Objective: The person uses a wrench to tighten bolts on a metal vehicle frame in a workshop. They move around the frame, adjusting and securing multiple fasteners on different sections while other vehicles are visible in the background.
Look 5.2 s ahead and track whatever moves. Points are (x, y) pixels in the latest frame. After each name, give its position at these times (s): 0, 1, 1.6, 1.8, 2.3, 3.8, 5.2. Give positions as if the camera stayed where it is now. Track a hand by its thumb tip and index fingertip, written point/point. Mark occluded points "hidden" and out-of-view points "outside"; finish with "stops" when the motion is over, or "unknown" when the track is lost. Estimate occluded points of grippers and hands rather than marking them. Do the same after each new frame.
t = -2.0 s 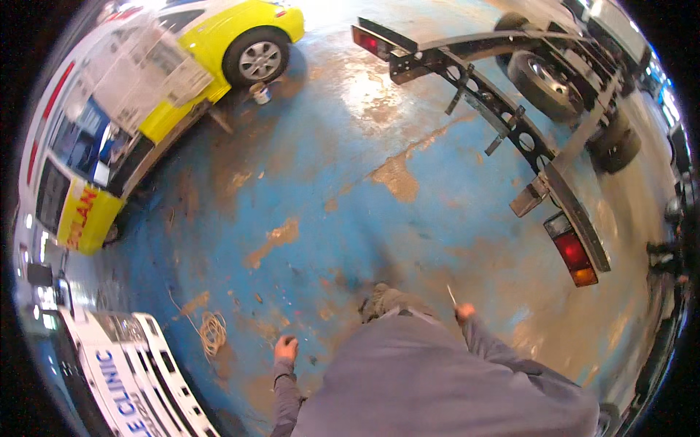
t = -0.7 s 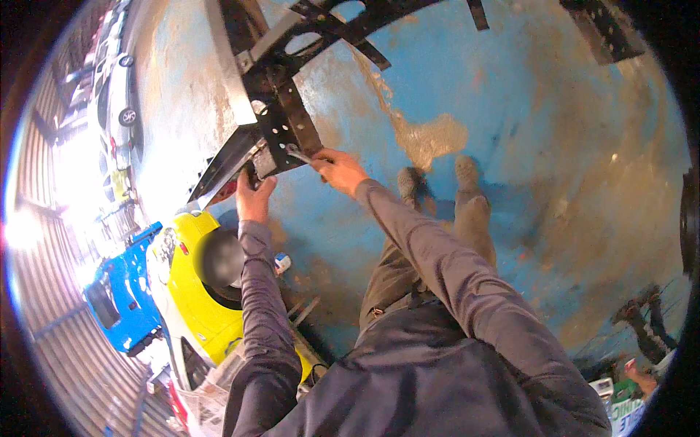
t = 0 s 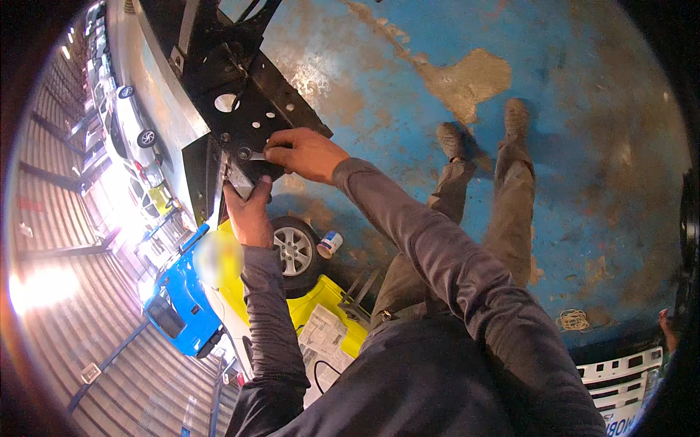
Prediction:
silver metal wrench: (266, 156) (294, 194) (300, 173) (302, 166) hidden hidden hidden
left hand: (266, 176)/(249, 167) (238, 169)/(252, 157) (245, 151)/(265, 138) (244, 151)/(267, 136) (246, 151)/(263, 139) (271, 141)/(277, 135) (248, 152)/(260, 134)
right hand: (272, 156)/(272, 154) (266, 173)/(273, 180) (269, 138)/(254, 127) (268, 155)/(257, 142) (264, 149)/(252, 140) (291, 118)/(285, 112) (268, 142)/(260, 135)

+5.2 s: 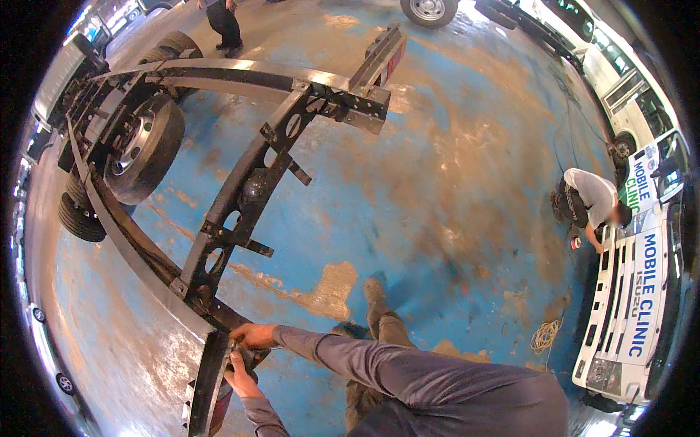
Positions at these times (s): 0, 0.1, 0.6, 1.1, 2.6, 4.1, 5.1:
silver metal wrench: hidden hidden hidden (276, 352) hidden hidden (169, 265)
left hand: (232, 353)/(230, 348) (231, 351)/(232, 345) (244, 348)/(244, 345) (247, 344)/(249, 348) (237, 355)/(239, 353) (261, 366)/(246, 366) (269, 380)/(258, 380)
right hand: (239, 350)/(230, 349) (242, 348)/(233, 345) (244, 335)/(239, 334) (253, 342)/(249, 340) (242, 348)/(238, 347) (186, 286)/(188, 284) (155, 265)/(154, 267)

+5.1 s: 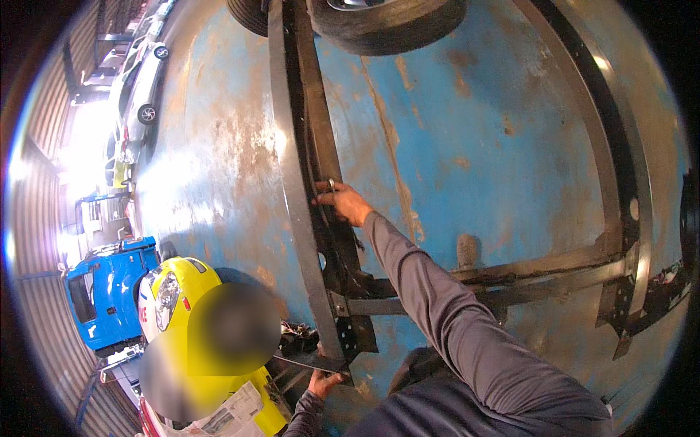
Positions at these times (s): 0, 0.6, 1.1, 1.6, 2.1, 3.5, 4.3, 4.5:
silver metal wrench: (338, 208) (375, 177) (421, 410) (373, 369) (345, 360) (370, 373) stops
left hand: (341, 375)/(331, 356) (345, 371)/(339, 349) (355, 351)/(353, 344) (335, 348)/(334, 340) (320, 357)/(323, 338) (356, 359)/(350, 340) (352, 362)/(346, 352) (355, 357)/(351, 346)
right hand: (319, 200)/(317, 189) (342, 163)/(345, 157) (418, 409)/(416, 394) (376, 374)/(373, 364) (350, 361)/(344, 355) (360, 354)/(357, 344) (358, 346)/(355, 339) (363, 346)/(359, 341)

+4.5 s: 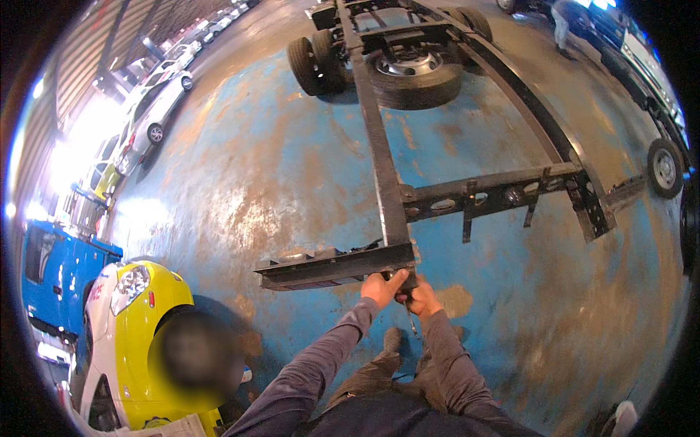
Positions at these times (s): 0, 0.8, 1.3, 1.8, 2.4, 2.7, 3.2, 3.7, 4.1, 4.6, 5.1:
silver metal wrench: (410, 315) (411, 303) (419, 302) (417, 311) (411, 312) (419, 311) (418, 292) (411, 301) (409, 306) (407, 295) (398, 295)
left hand: (407, 273)/(393, 282) (410, 271)/(398, 284) (410, 274)/(396, 281) (411, 271)/(397, 279) (406, 275)/(389, 283) (408, 273)/(392, 282) (406, 273)/(386, 283) (402, 271)/(387, 277) (404, 265)/(382, 270) (404, 268)/(394, 268) (390, 265)/(382, 274)
right hand: (409, 273)/(405, 269) (411, 269)/(404, 271) (415, 264)/(406, 264) (416, 275)/(410, 273) (404, 276)/(401, 274) (414, 276)/(411, 267) (409, 280)/(402, 263) (399, 277)/(394, 268) (406, 290)/(399, 289) (401, 298)/(398, 300) (403, 296)/(398, 290)

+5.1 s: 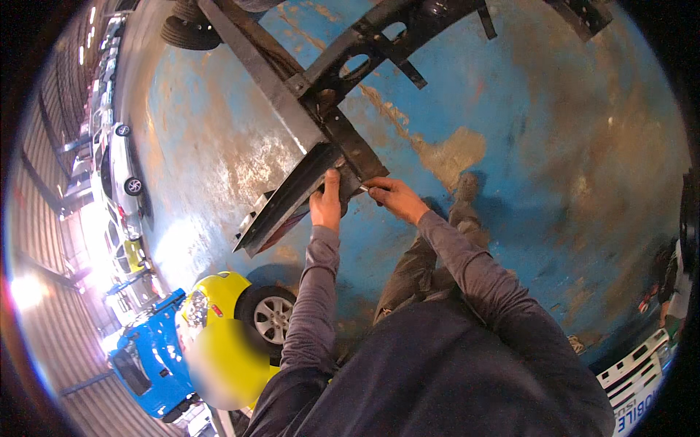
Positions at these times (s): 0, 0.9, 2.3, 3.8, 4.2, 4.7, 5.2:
silver metal wrench: (367, 190) (355, 212) (355, 193) (353, 187) (373, 190) (377, 180) (381, 187)
left hand: (331, 169)/(338, 177) (325, 170)/(331, 181) (314, 178)/(328, 182) (311, 181)/(325, 181) (334, 169)/(341, 176) (341, 152)/(344, 168) (350, 156)/(355, 166)
right hand: (372, 189)/(366, 183) (356, 212)/(351, 211) (367, 195)/(365, 200) (367, 190)/(366, 192) (375, 187)/(380, 193) (386, 188)/(393, 199) (385, 198)/(391, 197)

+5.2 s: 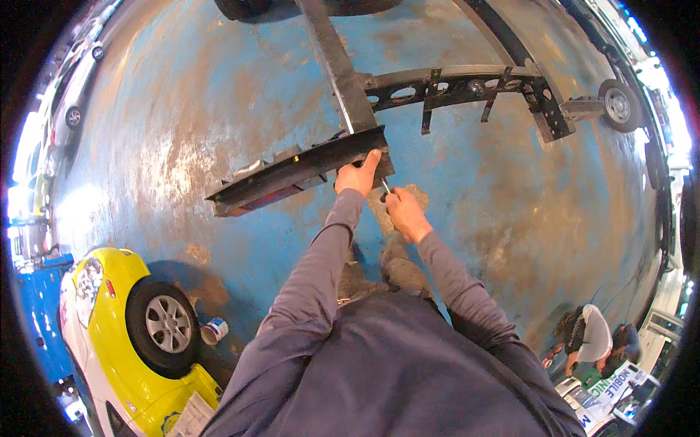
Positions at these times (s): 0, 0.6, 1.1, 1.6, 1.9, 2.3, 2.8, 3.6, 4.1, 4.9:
silver metal wrench: (387, 189) (371, 194) (376, 190) (380, 188) (382, 191) (360, 185) (357, 167) (357, 175) (365, 172) (434, 162)
left hand: (377, 153)/(359, 169) (366, 157)/(350, 183) (372, 152)/(350, 175) (375, 151)/(351, 172) (364, 154)/(346, 176) (340, 166)/(336, 175) (320, 176)/(317, 176) (315, 173)/(313, 178) (346, 167)/(344, 181) (367, 164)/(342, 172)
right hand: (391, 197)/(389, 201) (374, 199)/(369, 197) (381, 197)/(376, 207) (383, 196)/(378, 207) (385, 199)/(382, 202) (370, 195)/(363, 196) (372, 183)/(366, 184) (369, 186)/(363, 189) (370, 186)/(364, 190) (442, 166)/(436, 166)

